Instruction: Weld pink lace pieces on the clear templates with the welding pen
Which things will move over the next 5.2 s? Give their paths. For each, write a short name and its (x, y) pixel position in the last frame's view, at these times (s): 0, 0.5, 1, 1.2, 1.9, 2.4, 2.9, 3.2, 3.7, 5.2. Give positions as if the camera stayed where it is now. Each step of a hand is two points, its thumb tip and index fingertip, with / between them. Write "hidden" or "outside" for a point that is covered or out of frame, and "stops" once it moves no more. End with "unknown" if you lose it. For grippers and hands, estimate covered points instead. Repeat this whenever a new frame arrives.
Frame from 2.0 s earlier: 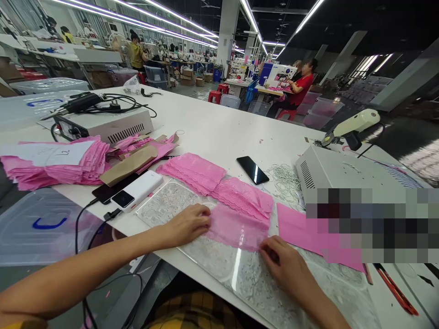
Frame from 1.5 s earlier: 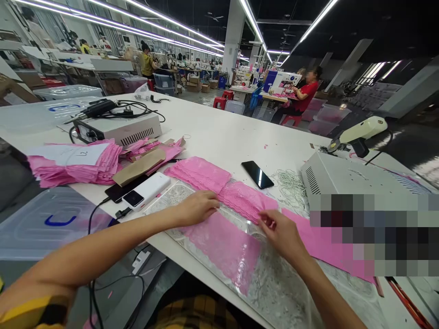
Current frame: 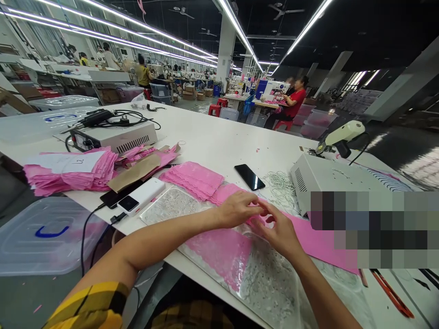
pink lace piece: (255, 218) (311, 254) (350, 299) (351, 307) (330, 301) (341, 297) (340, 296) (336, 299) stops
plain pink fabric piece: (321, 245) (321, 245) (321, 245) (321, 245) (321, 245) (321, 245) (321, 245) (321, 245) (321, 245) (316, 236)
left hand: (257, 209)/(260, 212) (270, 251)/(271, 239) (283, 263)/(276, 264) (265, 274)/(265, 276) (286, 257)/(285, 259) (280, 297)/(276, 298) (280, 309)/(290, 290) (286, 243)/(285, 246) (283, 235)/(280, 238) (285, 234)/(281, 239)
right hand: (255, 217)/(256, 204) (330, 268)/(325, 257) (371, 316)/(360, 319) outside (361, 323)/(352, 321) (345, 288)/(340, 287) outside/(352, 319) (370, 314)/(364, 304) (358, 284)/(349, 277) (310, 246)/(306, 242)

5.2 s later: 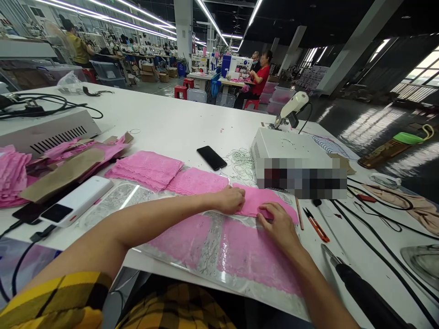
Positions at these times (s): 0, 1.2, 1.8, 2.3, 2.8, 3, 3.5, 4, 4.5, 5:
plain pink fabric piece: (264, 202) (266, 201) (267, 203) (267, 203) (267, 203) (268, 204) (265, 240) (270, 251) (267, 246) (271, 263)
plain pink fabric piece: hidden hidden hidden hidden hidden hidden (263, 240) (265, 253) (262, 246) (266, 262)
left hand: (240, 207)/(237, 212) (238, 204)/(238, 207) (240, 203)/(240, 206) (241, 204)/(241, 206) (246, 209)/(246, 203) (249, 199)/(248, 203) (235, 249)/(233, 256) (238, 252)/(237, 258) (238, 248)/(239, 253) (228, 261)/(229, 270)
right hand: (261, 212)/(258, 209) (252, 210)/(254, 210) (251, 208)/(253, 208) (248, 208)/(250, 208) (251, 203)/(248, 207) (252, 203)/(251, 201) (295, 262)/(285, 256) (287, 280)/(286, 270) (296, 264)/(281, 249) (320, 307)/(295, 279)

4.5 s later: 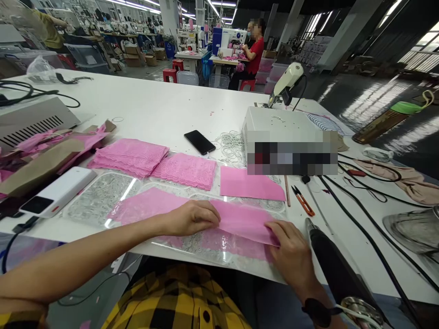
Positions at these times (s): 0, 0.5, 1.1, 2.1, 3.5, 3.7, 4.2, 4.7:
plain pink fabric piece: (246, 222) (249, 237) (245, 238) (161, 217) (167, 220) (161, 217) (149, 208) (149, 208)
plain pink fabric piece: (246, 224) (248, 238) (244, 238) (236, 231) (236, 231) (236, 231) (236, 231) (244, 229)
left hand: (217, 227)/(219, 231) (209, 239)/(212, 247) (206, 247)/(214, 246) (137, 202)/(145, 208) (144, 231)/(154, 211) (153, 235)/(167, 213) (191, 245)/(208, 229) (204, 249)/(221, 229)
right hand: (277, 237)/(263, 225) (296, 272)/(273, 250) (292, 269)/(269, 237) (194, 235)/(193, 229) (204, 216)/(198, 207) (226, 232)/(219, 223) (275, 259)/(267, 248) (286, 260)/(281, 240)

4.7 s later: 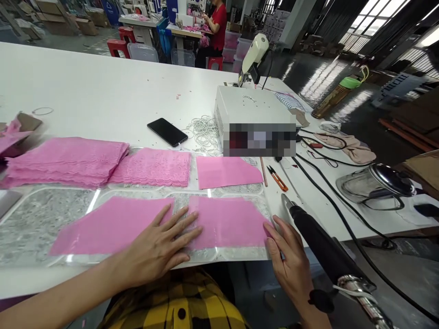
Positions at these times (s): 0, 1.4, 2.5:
left hand: (188, 254)/(204, 229) (229, 244)/(241, 219) (225, 241)/(239, 220)

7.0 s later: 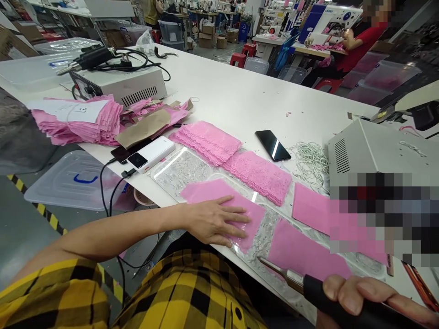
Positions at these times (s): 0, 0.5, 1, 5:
left hand: (231, 247)/(246, 240) (229, 251)/(244, 239) (227, 253)/(243, 243) (172, 200)/(185, 189)

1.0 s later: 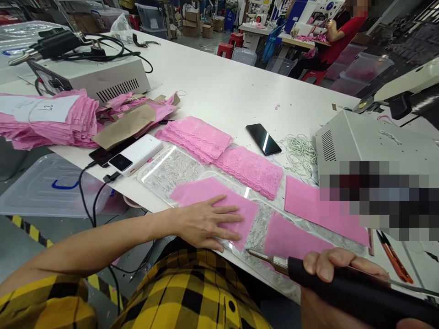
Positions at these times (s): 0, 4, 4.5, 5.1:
black welding pen: (343, 286) hidden (202, 190) (195, 186)
left hand: (223, 254)/(239, 241) (163, 204)/(176, 191) (156, 204)/(174, 201) (158, 207)/(174, 203)

